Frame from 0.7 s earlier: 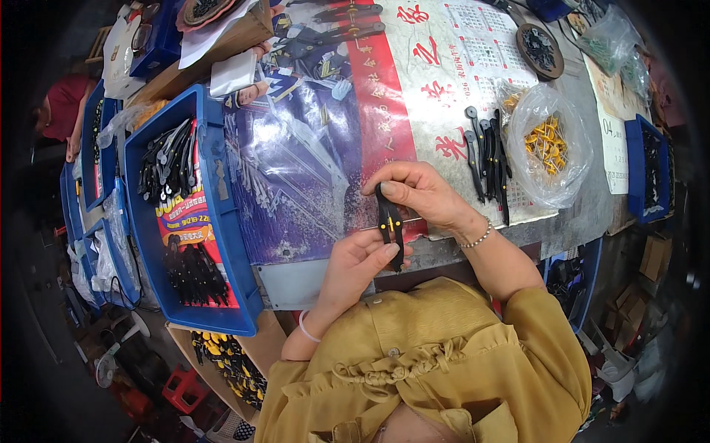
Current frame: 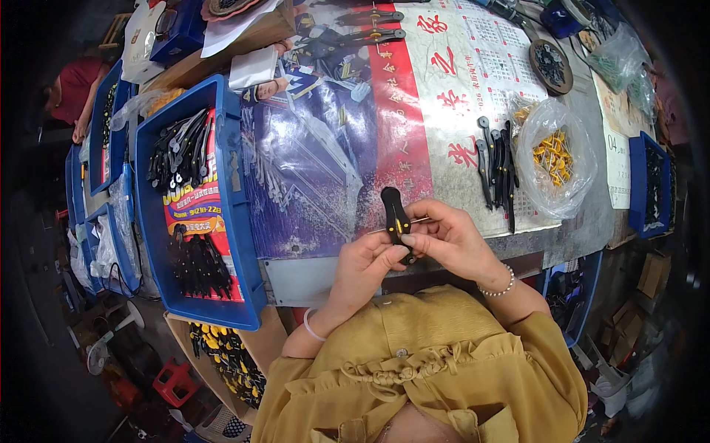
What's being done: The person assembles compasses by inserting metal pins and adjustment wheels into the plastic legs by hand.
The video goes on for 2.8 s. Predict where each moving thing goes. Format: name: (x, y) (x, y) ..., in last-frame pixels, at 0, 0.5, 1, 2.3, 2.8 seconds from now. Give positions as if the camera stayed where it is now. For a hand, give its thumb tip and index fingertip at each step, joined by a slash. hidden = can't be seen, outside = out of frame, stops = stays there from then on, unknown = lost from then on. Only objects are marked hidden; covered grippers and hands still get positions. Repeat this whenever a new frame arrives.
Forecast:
left hand: (401, 248)/(407, 237) (402, 249)/(406, 242) (402, 251)/(405, 241) (397, 253)/(398, 251) (404, 254)/(406, 250)
right hand: (411, 237)/(402, 220) (408, 236)/(403, 222) (405, 237)/(397, 219) (390, 239)/(397, 229) (406, 224)/(407, 229)

